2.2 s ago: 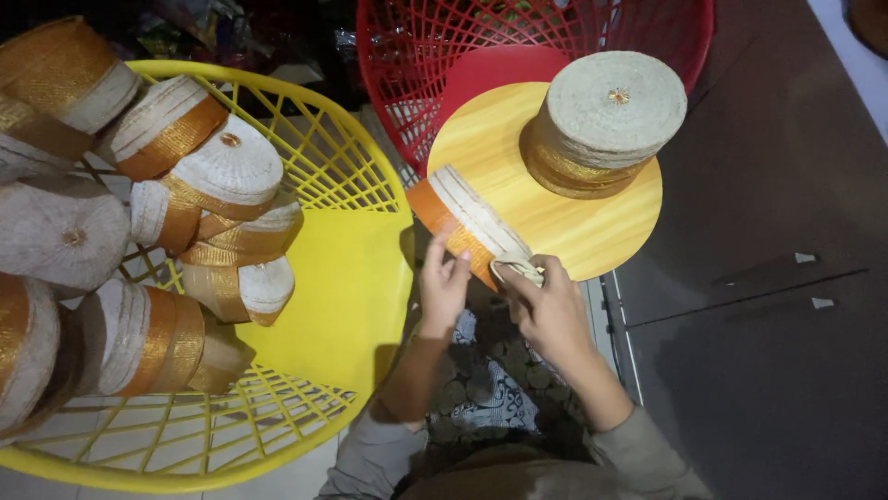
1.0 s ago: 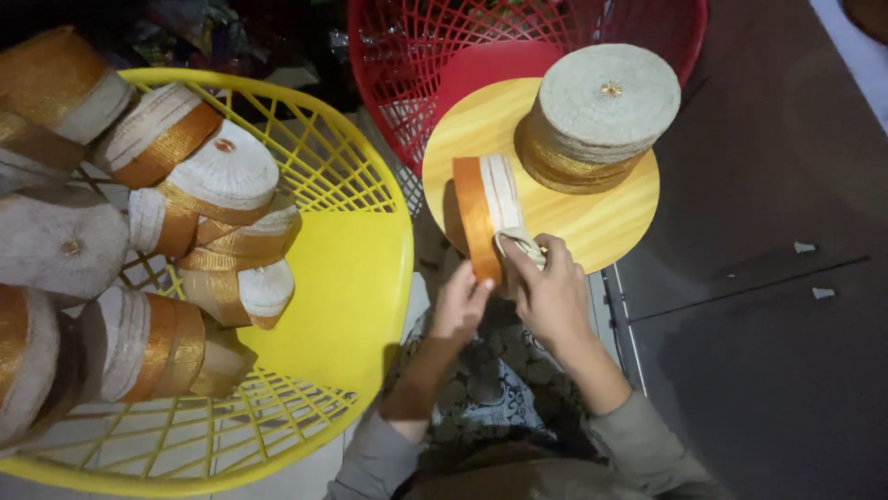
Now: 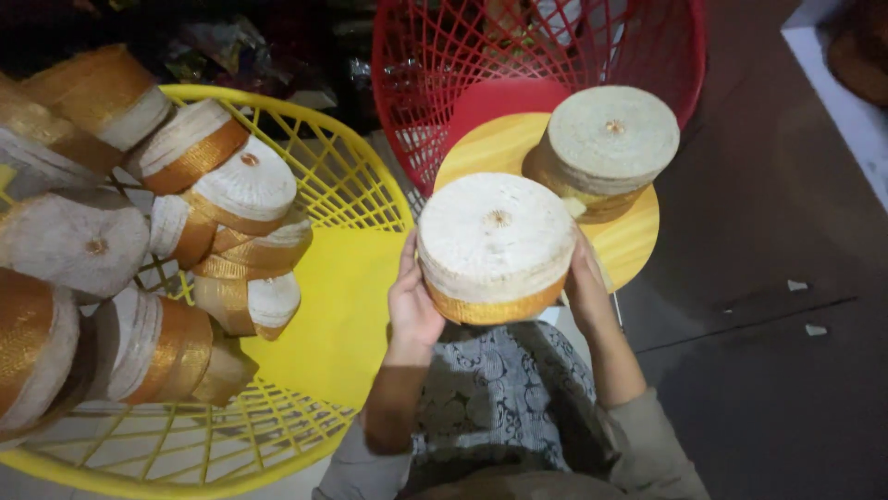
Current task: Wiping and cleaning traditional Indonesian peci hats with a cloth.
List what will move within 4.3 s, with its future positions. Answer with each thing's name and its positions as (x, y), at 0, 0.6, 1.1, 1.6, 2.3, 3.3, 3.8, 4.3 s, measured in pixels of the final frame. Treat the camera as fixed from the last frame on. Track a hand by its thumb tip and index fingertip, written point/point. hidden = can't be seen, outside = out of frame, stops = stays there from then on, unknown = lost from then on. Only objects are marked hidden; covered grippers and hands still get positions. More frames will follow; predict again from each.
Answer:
white and gold peci hat: (495, 246) (564, 206) (638, 117) (631, 102) (630, 113) (606, 137) stops
left hand: (418, 261)/(416, 230) (458, 226)/(466, 201) (531, 153)/(531, 133) (539, 147)/(537, 129) (541, 143)/(539, 129) (541, 240)/(528, 191) (405, 286)/(388, 239) (223, 367)/(175, 339)
right hand: (578, 239)/(559, 217) (618, 247)/(623, 214) (675, 179)/(689, 148) (668, 167)/(678, 140) (673, 172)/(680, 147) (552, 237)/(595, 197) (403, 287)/(400, 240) (220, 369)/(183, 331)

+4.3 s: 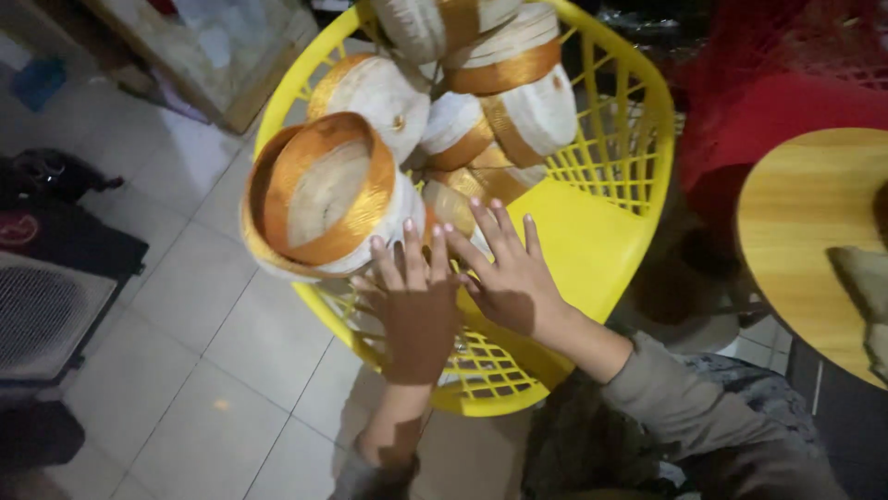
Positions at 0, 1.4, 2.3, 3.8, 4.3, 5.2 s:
pale beige cloth: (866, 299) (866, 299) hidden hidden (855, 286) outside
white and gold peci hat: (330, 192) (429, 166) (869, 283) outside (882, 228) (868, 197)
white and gold peci hat: (266, 239) (312, 171) (726, 252) (695, 211) (710, 210) (735, 209)
left hand: (460, 275)/(438, 230) (390, 286)/(392, 261) (724, 339)/(732, 333) (731, 317)/(773, 270) (742, 302)/(773, 294) (765, 275)/(783, 264)
right hand: (461, 277)/(450, 225) (470, 261)/(461, 244) (822, 381)/(842, 344) (886, 368)/outside (800, 311)/(852, 276) (874, 322)/outside

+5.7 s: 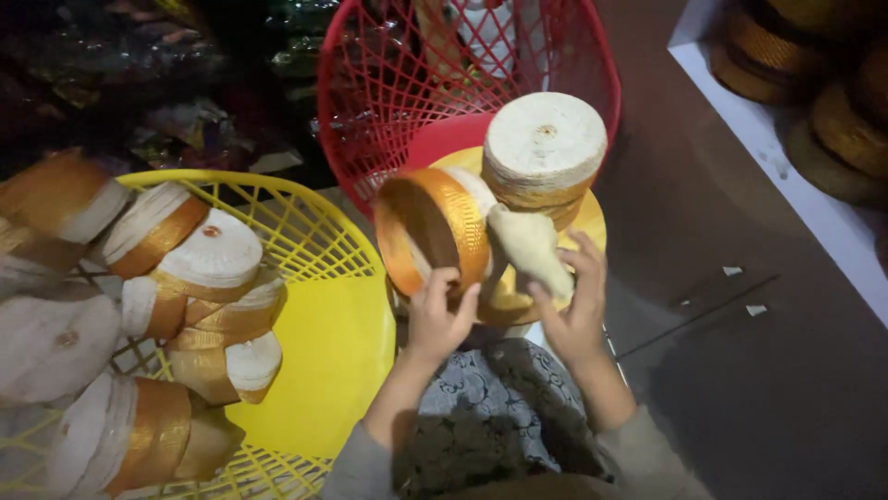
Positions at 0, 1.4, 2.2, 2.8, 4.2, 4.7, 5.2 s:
pale beige cloth: (531, 250) (484, 291) (514, 353) (534, 436) outside (527, 469) (530, 419)
white and gold peci hat: (436, 232) (440, 293) (464, 319) (493, 404) (492, 468) (482, 455) (488, 434)
left hand: (473, 288)/(458, 275) (499, 339)/(497, 291) (513, 393)/(510, 331) (534, 477)/(527, 411) outside/(501, 427) outside/(504, 428) (511, 473)/(514, 413)
right hand: (536, 275)/(557, 249) (462, 344)/(489, 265) (490, 416)/(506, 344) (519, 490)/(523, 427) outside outside/(520, 457) (528, 445)/(520, 395)

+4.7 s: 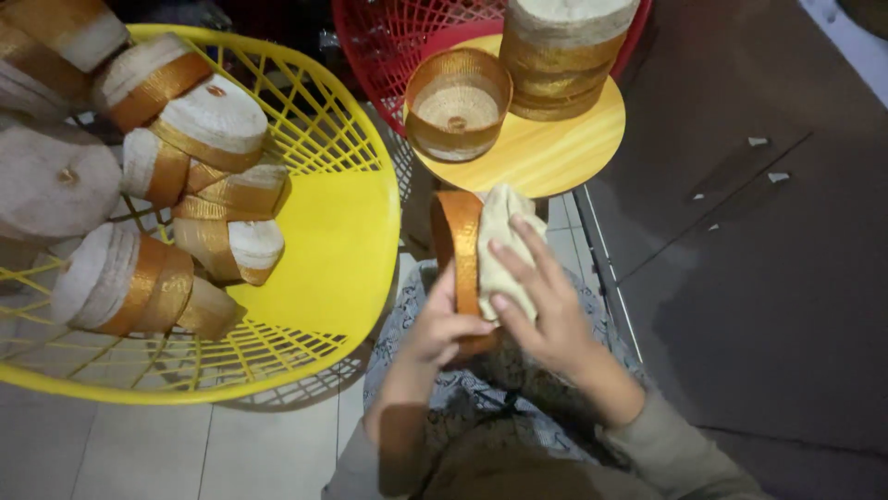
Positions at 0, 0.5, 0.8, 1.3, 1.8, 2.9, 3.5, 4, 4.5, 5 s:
pale beige cloth: (505, 253) (511, 215) (472, 211) (495, 188) (499, 164) (482, 184) (557, 200) (542, 191) (510, 205) (530, 201)
white and gold peci hat: (463, 264) (471, 250) (444, 223) (455, 203) (459, 211) (437, 201) (504, 206) (497, 220) (469, 203) (486, 208)
left hand: (486, 324)/(486, 245) (490, 280)/(498, 235) (442, 235)/(462, 222) (469, 245)/(482, 233) (479, 242)/(475, 228) (453, 215)/(469, 207) (515, 234)/(533, 230) (511, 246)/(527, 239) (474, 216)/(493, 203) (501, 236)/(520, 228)
right hand: (501, 289)/(499, 241) (508, 242)/(503, 192) (461, 279)/(447, 235) (488, 219)/(503, 167) (492, 198)/(499, 152) (466, 239)/(475, 194) (539, 229)/(553, 193) (532, 216)/(543, 176) (496, 239)/(510, 205) (522, 225)/(531, 189)

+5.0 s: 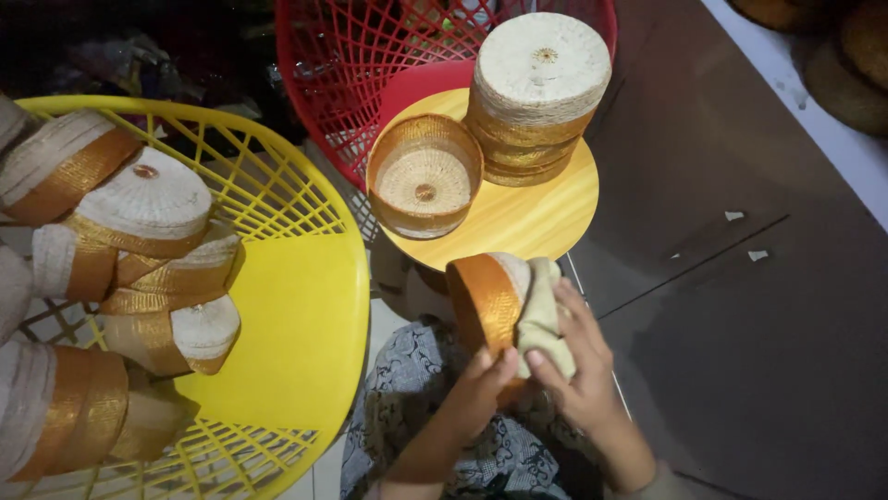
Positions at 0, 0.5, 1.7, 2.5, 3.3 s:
pale beige cloth: (542, 319) (554, 319) (522, 321) (514, 325) (524, 310)
white and gold peci hat: (490, 312) (495, 304) (483, 310) (457, 313) (471, 328)
left hand: (510, 350)/(528, 330) (518, 351)/(538, 344) (487, 324)/(508, 299) (507, 373)/(499, 295) (497, 389)/(504, 322)
right hand: (536, 348)/(542, 305) (540, 352)/(545, 318) (511, 358)/(514, 326) (506, 367)/(510, 332) (516, 331)/(522, 291)

